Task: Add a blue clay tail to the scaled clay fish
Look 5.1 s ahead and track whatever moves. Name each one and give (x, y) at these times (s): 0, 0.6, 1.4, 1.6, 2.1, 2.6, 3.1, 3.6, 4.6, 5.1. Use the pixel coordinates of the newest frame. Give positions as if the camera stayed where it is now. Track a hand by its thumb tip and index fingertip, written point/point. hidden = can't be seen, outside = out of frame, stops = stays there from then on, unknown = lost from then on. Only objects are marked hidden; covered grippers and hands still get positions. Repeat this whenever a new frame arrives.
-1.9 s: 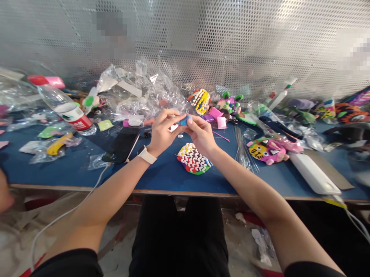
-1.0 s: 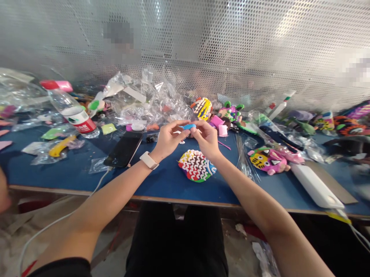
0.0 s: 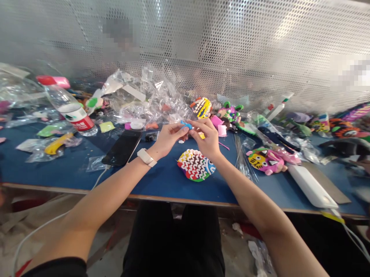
blue clay tail piece: (187, 125) (188, 126) (192, 134) (192, 134) (191, 131) (194, 131) (193, 132) (193, 133) (189, 128) (191, 128)
left hand: (190, 128)/(191, 131) (190, 129)/(188, 135) (193, 134)/(191, 138) (193, 134)/(191, 137) (194, 135)/(191, 137) (192, 130)/(193, 133) (193, 133)/(191, 137) (195, 134)/(190, 139) (192, 134)/(191, 126) (191, 127)/(190, 127)
right hand: (189, 130)/(187, 122) (191, 132)/(184, 122) (188, 138)/(186, 132) (189, 139)/(188, 133) (189, 137)/(189, 127) (193, 133)/(192, 127) (190, 137)/(188, 130) (191, 137)/(187, 131) (191, 134)/(191, 120) (190, 129)/(191, 125)

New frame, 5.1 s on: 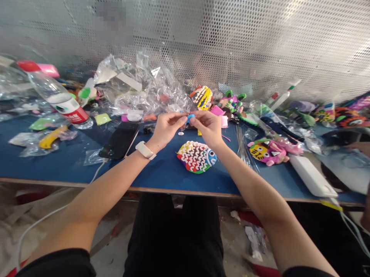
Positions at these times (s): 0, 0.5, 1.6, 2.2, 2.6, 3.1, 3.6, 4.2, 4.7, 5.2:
left hand: (190, 117)/(189, 117) (190, 123)/(191, 115) (192, 123)/(192, 114) (189, 123)/(192, 116) (189, 120)/(189, 116) (192, 122)/(189, 126) (193, 128)/(182, 129) (190, 133)/(177, 132) (188, 132)/(180, 124) (190, 127)/(189, 118)
right hand: (189, 120)/(190, 115) (196, 114)/(192, 116) (198, 113)/(193, 121) (199, 110)/(194, 120) (195, 115)/(193, 116) (196, 115)/(194, 111) (192, 120)/(190, 114) (188, 129)/(186, 122) (187, 131)/(186, 122) (191, 120)/(190, 119)

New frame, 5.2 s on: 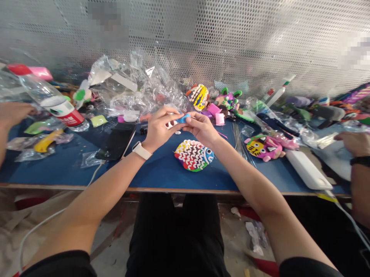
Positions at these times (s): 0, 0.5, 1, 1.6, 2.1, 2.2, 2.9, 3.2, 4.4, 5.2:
left hand: (186, 126)/(185, 117) (186, 127)/(187, 118) (186, 119)/(185, 116) (185, 118)/(183, 118) (185, 123)/(185, 117) (185, 123)/(184, 117) (185, 125)/(185, 120) (186, 126)/(186, 119) (185, 127)/(188, 112) (183, 123)/(186, 113)

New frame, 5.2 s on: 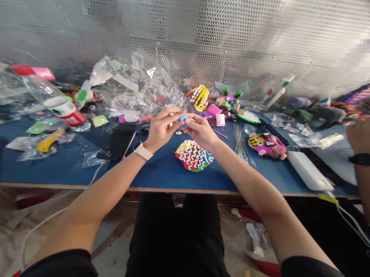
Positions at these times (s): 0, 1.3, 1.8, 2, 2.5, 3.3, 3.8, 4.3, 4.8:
left hand: (184, 123)/(187, 113) (186, 120)/(188, 116) (186, 119)/(185, 117) (184, 117)/(184, 116) (187, 121)/(186, 117) (186, 119)/(186, 120) (186, 119)/(189, 120) (188, 121)/(190, 121) (187, 119)/(191, 127)

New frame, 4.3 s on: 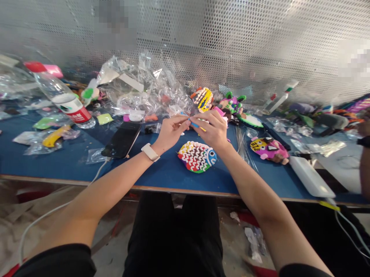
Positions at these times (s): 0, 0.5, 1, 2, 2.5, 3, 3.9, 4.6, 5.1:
blue clay tail piece: (193, 124) (193, 123) (193, 123) (190, 122) (193, 122) (186, 122) (172, 148) stops
left hand: (193, 122)/(195, 122) (192, 120)/(195, 128) (191, 120)/(194, 129) (187, 115)/(191, 128) (193, 121)/(191, 128) (194, 128)/(191, 122) (172, 150)/(177, 148) (175, 152)/(176, 149) (175, 153)/(176, 150)
right hand: (193, 123)/(187, 120) (194, 124)/(187, 119) (193, 124)/(186, 120) (191, 123)/(188, 120) (189, 123)/(188, 119) (191, 125)/(186, 122) (188, 158)/(185, 143) (188, 154)/(185, 145) (189, 151)/(186, 144)

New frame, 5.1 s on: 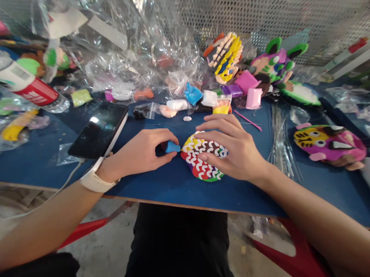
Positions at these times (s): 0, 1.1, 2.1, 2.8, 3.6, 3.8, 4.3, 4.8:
blue clay tail piece: (172, 147) (174, 149) (174, 152) (174, 150) (184, 113) (184, 119) (183, 124) (184, 126)
multicolored scaled clay fish: (205, 156) (205, 156) (205, 156) (205, 156) (228, 124) (225, 127) (222, 132) (223, 135)
left hand: (175, 152)/(178, 146) (178, 152)/(180, 147) (178, 151)/(184, 156) (181, 157)/(184, 146) (203, 123)/(193, 112) (197, 123)/(192, 115) (197, 130)/(194, 121) (197, 137)/(201, 124)
right hand: (196, 154)/(192, 142) (199, 148)/(195, 140) (199, 149)/(194, 141) (194, 147)/(199, 131) (223, 126)/(229, 108) (218, 128)/(221, 114) (216, 131)/(220, 116) (218, 130)/(224, 115)

